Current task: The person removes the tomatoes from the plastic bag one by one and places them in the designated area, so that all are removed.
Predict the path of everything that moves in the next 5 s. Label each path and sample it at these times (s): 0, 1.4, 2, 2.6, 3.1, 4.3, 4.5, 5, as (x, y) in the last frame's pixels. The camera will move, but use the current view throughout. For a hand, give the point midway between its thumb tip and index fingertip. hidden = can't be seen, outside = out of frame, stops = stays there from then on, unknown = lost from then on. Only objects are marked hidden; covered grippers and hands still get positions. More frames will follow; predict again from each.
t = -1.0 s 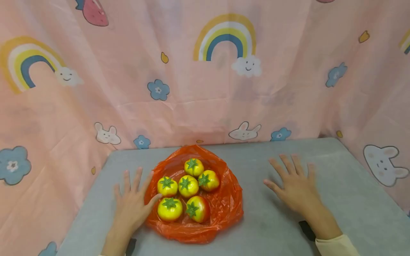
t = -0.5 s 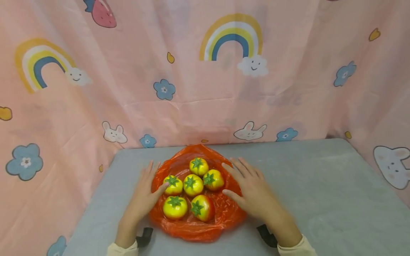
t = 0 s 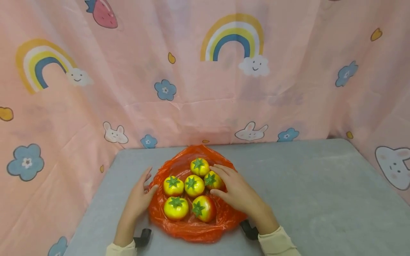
yellow-red tomato: (213, 181) (215, 181) (218, 184) (227, 183) (232, 180) (258, 173) (261, 174) (264, 175)
right hand: (216, 179) (219, 179) (222, 182) (231, 181) (236, 178) (264, 171) (267, 172) (268, 173)

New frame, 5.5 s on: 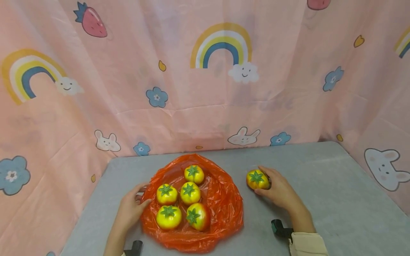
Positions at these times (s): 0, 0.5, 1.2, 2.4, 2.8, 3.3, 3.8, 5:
yellow-red tomato: (198, 217) (198, 217) (198, 217) (199, 211) (199, 211) (201, 208) (210, 208) (238, 192)
right hand: (262, 178) (258, 173) (219, 186) (203, 208) (202, 209) (203, 208) (214, 207) (242, 190)

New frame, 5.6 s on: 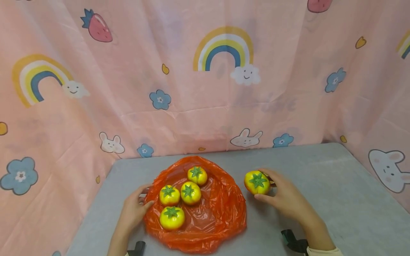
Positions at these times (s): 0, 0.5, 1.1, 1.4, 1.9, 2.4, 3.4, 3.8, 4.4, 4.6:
yellow-red tomato: (257, 183) (274, 176) (283, 178) stops
right hand: (260, 182) (277, 174) (287, 176) (286, 177) (286, 178) (285, 174) (226, 168) (205, 168) (197, 171) (198, 171)

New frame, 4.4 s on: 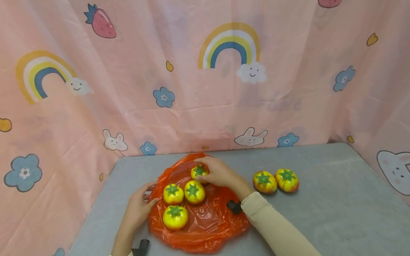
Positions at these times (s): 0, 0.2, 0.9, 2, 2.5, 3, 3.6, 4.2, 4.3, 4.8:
yellow-red tomato: (200, 174) (200, 173) (202, 176) (205, 178) (209, 181) (217, 183) (230, 184) (254, 181) (256, 183) (266, 185)
right hand: (200, 170) (202, 170) (205, 175) (209, 177) (214, 179) (221, 180) (234, 182) (257, 179) (259, 180) (268, 183)

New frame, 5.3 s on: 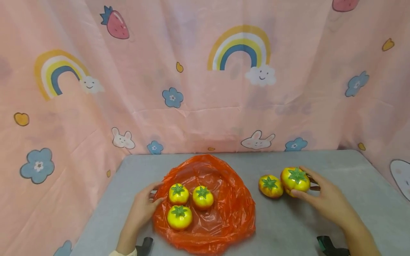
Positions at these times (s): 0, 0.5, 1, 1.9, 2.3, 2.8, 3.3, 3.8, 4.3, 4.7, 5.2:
yellow-red tomato: (295, 180) (309, 177) (318, 179) (317, 184) stops
right hand: (298, 177) (313, 174) (326, 174) (322, 180) (324, 181) (322, 180) (326, 179) (301, 169) (261, 169) (239, 172) (221, 174)

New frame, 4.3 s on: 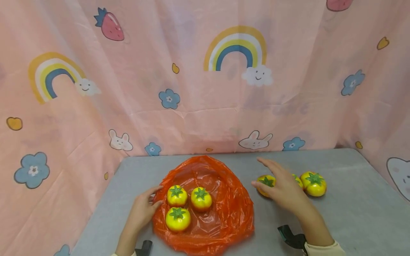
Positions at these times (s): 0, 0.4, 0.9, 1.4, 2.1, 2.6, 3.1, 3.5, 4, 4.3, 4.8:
yellow-red tomato: (201, 198) (201, 198) (201, 198) (201, 198) (201, 199) (199, 197) (199, 197) (198, 199) (199, 194) (204, 192) (220, 196)
right hand: (258, 169) (237, 173) (218, 175) (208, 183) (207, 192) (206, 195) (205, 196) (203, 197) (205, 193) (210, 190) (225, 195)

